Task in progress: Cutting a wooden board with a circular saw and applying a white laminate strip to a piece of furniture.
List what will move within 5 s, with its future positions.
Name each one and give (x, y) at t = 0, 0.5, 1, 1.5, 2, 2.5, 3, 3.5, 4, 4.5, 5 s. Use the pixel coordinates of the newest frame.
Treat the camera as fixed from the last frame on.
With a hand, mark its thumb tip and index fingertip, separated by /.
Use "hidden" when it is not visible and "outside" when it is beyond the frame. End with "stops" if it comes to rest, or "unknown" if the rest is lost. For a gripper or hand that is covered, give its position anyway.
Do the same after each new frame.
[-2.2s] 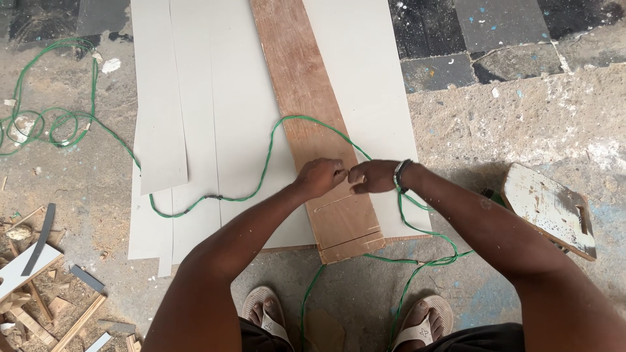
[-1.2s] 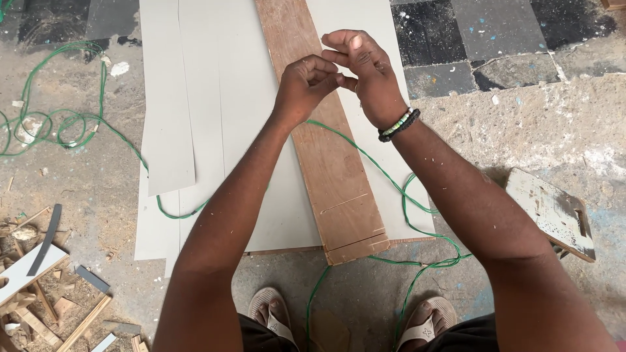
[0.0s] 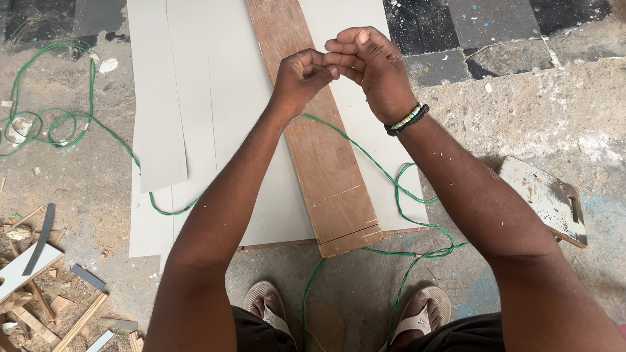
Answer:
left hand: (336, 69)/(334, 68) (335, 77)/(329, 76) (326, 65)/(330, 73) (330, 60)/(329, 62) (332, 63)/(332, 65) (330, 71)/(326, 78) (338, 73)/(328, 81) (341, 76)/(326, 81) (339, 74)/(330, 75) (344, 86)/(338, 82) (327, 81)/(321, 85)
right hand: (364, 34)/(340, 42) (350, 47)/(334, 54) (357, 40)/(337, 49) (416, 19)/(348, 33) (411, 25)/(351, 36) (379, 34)/(346, 49) (340, 70)/(332, 70) (342, 75)/(345, 76) (342, 68)/(343, 78) (344, 65)/(343, 78) (340, 79)/(333, 85)

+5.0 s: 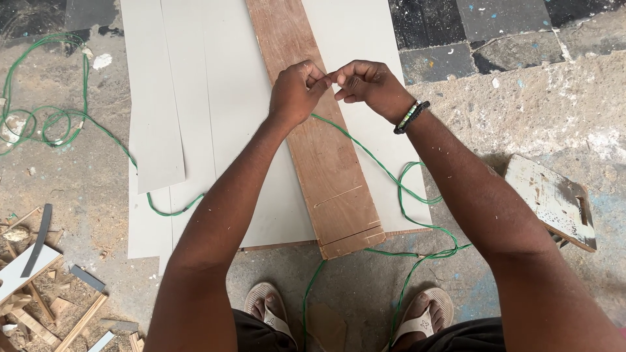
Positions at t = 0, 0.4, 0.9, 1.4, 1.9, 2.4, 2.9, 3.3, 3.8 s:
left hand: (329, 79)/(323, 83) (322, 86)/(319, 89) (325, 80)/(324, 89) (340, 82)/(323, 92) (340, 86)/(330, 89) (344, 77)/(339, 88) (345, 87)/(335, 91) (341, 81)/(332, 93) (336, 86)/(335, 90)
right hand: (342, 78)/(335, 83) (342, 84)/(334, 85) (339, 80)/(334, 82) (338, 83)/(331, 80) (339, 87)/(346, 91) (344, 73)/(347, 89) (346, 75)/(342, 87) stops

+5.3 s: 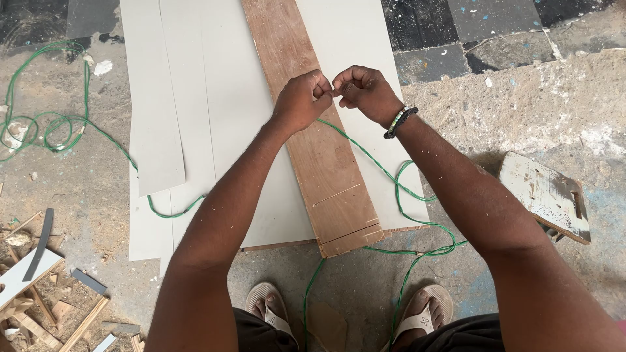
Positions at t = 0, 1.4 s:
left hand: (328, 98)/(327, 94) (331, 138)/(311, 117)
right hand: (341, 84)/(336, 88) (349, 132)/(362, 96)

